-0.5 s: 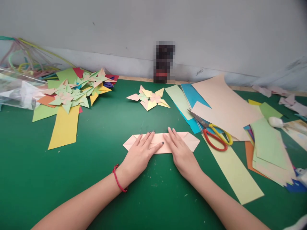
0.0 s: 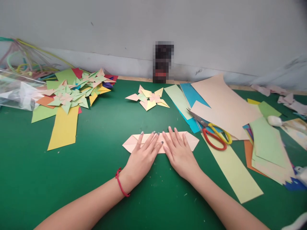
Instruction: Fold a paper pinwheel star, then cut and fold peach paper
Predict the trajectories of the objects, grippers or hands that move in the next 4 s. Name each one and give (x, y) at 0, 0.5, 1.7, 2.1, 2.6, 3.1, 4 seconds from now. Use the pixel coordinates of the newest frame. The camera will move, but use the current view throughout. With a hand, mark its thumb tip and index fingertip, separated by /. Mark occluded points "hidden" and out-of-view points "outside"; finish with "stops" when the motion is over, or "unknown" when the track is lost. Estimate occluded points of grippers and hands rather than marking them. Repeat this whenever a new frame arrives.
left hand: (154, 152)/(163, 143) (166, 169)/(165, 143) (162, 180)/(166, 152) (162, 179)/(165, 153) (164, 181)/(165, 153) (164, 178)/(166, 148) (162, 158)/(152, 136)

